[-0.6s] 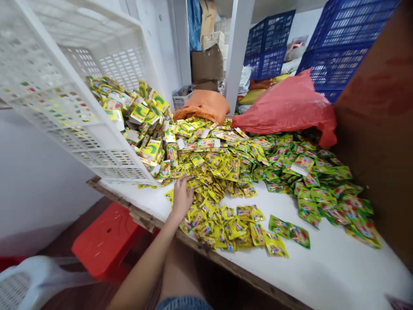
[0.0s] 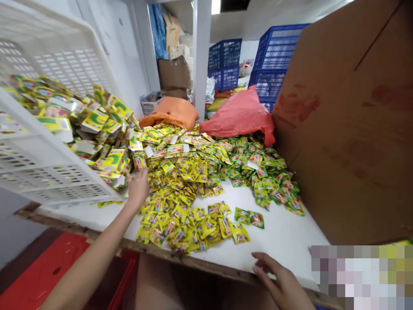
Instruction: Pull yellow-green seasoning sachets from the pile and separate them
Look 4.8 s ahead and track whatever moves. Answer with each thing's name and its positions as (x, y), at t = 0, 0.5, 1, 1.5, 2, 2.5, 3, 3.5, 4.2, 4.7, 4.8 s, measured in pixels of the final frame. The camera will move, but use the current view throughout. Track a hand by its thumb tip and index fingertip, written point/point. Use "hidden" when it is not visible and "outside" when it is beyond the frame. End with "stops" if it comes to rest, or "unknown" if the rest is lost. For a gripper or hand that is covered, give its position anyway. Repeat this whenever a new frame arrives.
small yellow-green carton: hidden (222, 251) (200, 260) (198, 260) (202, 253) (213, 246) (218, 245) (218, 242) (220, 240) (218, 244) (219, 240)
yellow seasoning sachet: (239, 232) (239, 232) (240, 237) (245, 232) (240, 215) (242, 217) (228, 220) (220, 228) hidden hidden hidden
green seasoning sachet: (243, 216) (243, 216) (243, 216) (243, 216) (248, 213) (245, 216) (231, 218) hidden hidden hidden hidden
left hand: (149, 176)/(151, 169) (220, 268)/(218, 236) (206, 245)/(206, 242) (205, 246)/(206, 245) (211, 246)/(210, 244) (227, 243)/(224, 240) (234, 250)/(230, 242) (232, 252)/(231, 236) (227, 245)/(220, 223) (219, 241)/(218, 238) (221, 242)/(219, 239)
right hand: (254, 267)/(249, 256) (226, 253)/(219, 246) (242, 239)/(244, 226) (244, 232)/(245, 231) (238, 219)/(244, 210) (238, 218)/(241, 219) (227, 220)/(226, 217) (223, 232)/(217, 228) (227, 243)/(223, 234) (228, 240)/(220, 238) (227, 239)/(219, 237)

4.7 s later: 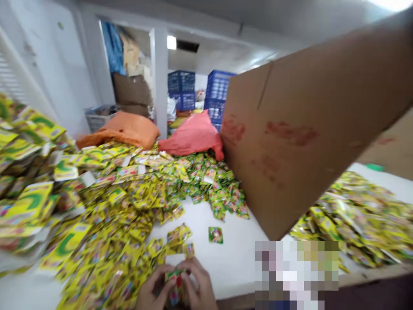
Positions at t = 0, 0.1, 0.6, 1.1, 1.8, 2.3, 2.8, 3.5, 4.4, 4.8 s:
small yellow-green carton: (174, 282) (175, 276) (175, 288) (174, 286) (174, 288) (227, 301) hidden hidden hidden hidden
small yellow-green carton: (66, 245) (66, 245) (66, 245) (66, 245) (66, 245) (66, 245) (71, 240) (166, 283) (142, 293) (148, 289)
yellow seasoning sachet: hidden hidden hidden (185, 257) (185, 257) (185, 257) (185, 257) (185, 257) (190, 258) (196, 262)
left hand: (176, 277)/(176, 273) (178, 277)/(177, 274) (174, 278)/(176, 271) (172, 276)/(176, 269) (171, 274)/(177, 270) (161, 286)/(163, 265) (78, 245)/(63, 235) (148, 291)/(162, 273) (155, 280)/(159, 272) (159, 278)/(163, 269)
right hand: (184, 273)/(176, 273) (183, 272)/(176, 272) (180, 276)/(175, 273) (180, 274)/(178, 268) (183, 277)/(179, 272) (224, 287)/(223, 280) (213, 301)/(209, 284) (177, 284)/(173, 281) (197, 255)/(198, 252) (196, 265)/(199, 256)

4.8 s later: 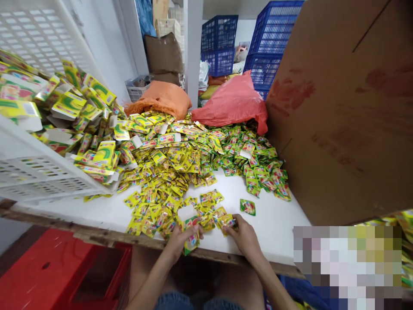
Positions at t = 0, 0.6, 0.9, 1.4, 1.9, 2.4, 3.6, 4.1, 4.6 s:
small yellow-green carton: (190, 231) (197, 234) (207, 239) (210, 239) (218, 235) (220, 233) (215, 235) hidden hidden
green seasoning sachet: (248, 207) (251, 206) (243, 210) (217, 223) hidden hidden hidden hidden hidden
yellow seasoning sachet: (227, 223) (246, 207) (239, 214) (214, 224) hidden hidden hidden hidden hidden
left hand: (197, 225)/(199, 221) (207, 230)/(209, 225) (219, 236)/(217, 233) (224, 243)/(220, 238) (231, 239)/(232, 226) (219, 228)/(215, 216) (216, 225)/(218, 225) (160, 196)/(160, 184) (98, 175)/(110, 170)
right hand: (227, 225)/(230, 219) (248, 207)/(246, 201) (239, 209)/(239, 209) (220, 223)/(212, 220) (222, 226)/(218, 229) (228, 230)/(226, 223) (222, 229)/(218, 226) unknown

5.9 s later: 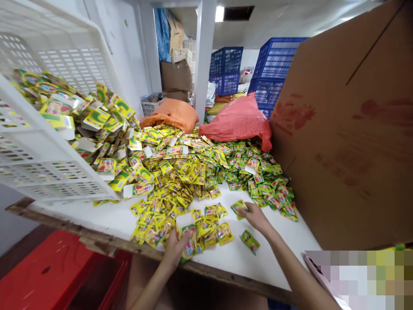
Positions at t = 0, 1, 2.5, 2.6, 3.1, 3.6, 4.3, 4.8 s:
small yellow-green carton: (187, 239) (188, 234) (208, 240) (208, 240) (208, 244) stops
green seasoning sachet: (239, 209) (218, 213) hidden hidden hidden hidden hidden hidden
left hand: (192, 229)/(189, 220) (195, 232)/(193, 224) (216, 248)/(218, 234) (214, 245)/(213, 227) (208, 239)/(205, 232) (208, 238)/(210, 236) (206, 235)/(209, 235) (207, 235)/(209, 236)
right hand: (236, 207)/(238, 211) (218, 212)/(216, 204) (209, 236)/(208, 243) (211, 238)/(208, 237) (216, 238)/(214, 235) (214, 240)/(209, 234) (215, 236)/(213, 236) (215, 236)/(213, 237)

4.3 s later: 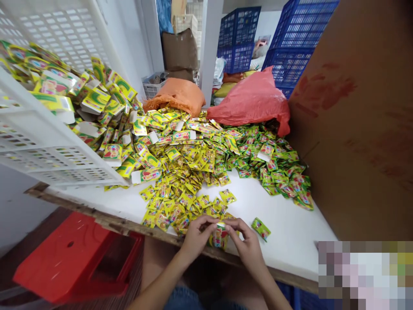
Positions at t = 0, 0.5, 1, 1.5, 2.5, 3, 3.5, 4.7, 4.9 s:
small yellow-green carton: (147, 176) (147, 176) (147, 176) (147, 176) (147, 176) (147, 176) (146, 172) (230, 237) (242, 238)
green seasoning sachet: (261, 228) (261, 228) (261, 228) (261, 228) (261, 228) (261, 228) (260, 228) (239, 204) (255, 205)
yellow seasoning sachet: (228, 197) (228, 197) (228, 197) (228, 197) (228, 197) (228, 197) (228, 197) (236, 204) (253, 203)
left hand: (217, 223)/(220, 223) (219, 223)/(221, 224) (219, 223)/(220, 223) (217, 226)/(219, 219) (219, 232)/(220, 231) (188, 202)/(183, 192) (150, 173)/(146, 174) (237, 246)/(240, 230) (251, 250)/(252, 241)
right hand: (227, 225)/(225, 224) (228, 225)/(225, 225) (227, 223)/(226, 227) (226, 230)/(224, 223) (226, 238)/(224, 232) unknown

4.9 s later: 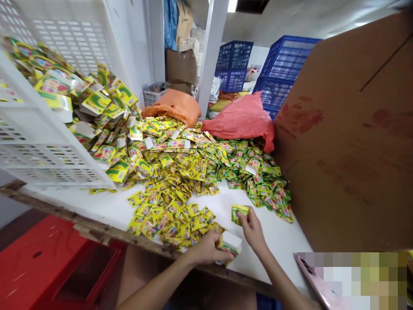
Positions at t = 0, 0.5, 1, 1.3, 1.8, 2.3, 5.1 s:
green seasoning sachet: (241, 215) (229, 233) (226, 234) (229, 235) hidden hidden hidden
yellow seasoning sachet: (239, 214) (226, 234) (224, 237) (227, 236) hidden hidden hidden
left hand: (235, 259)/(237, 250) (239, 254)/(237, 249) (235, 255)/(234, 254) (236, 255)/(237, 251) (233, 253)/(233, 244) (224, 245)/(220, 234) (146, 187)/(137, 184)
right hand: (240, 214)/(239, 213) (235, 234)/(234, 235) (225, 232)/(222, 232) (230, 235)/(226, 227) (231, 244)/(225, 232) (234, 245)/(234, 237) (196, 209)/(193, 198)

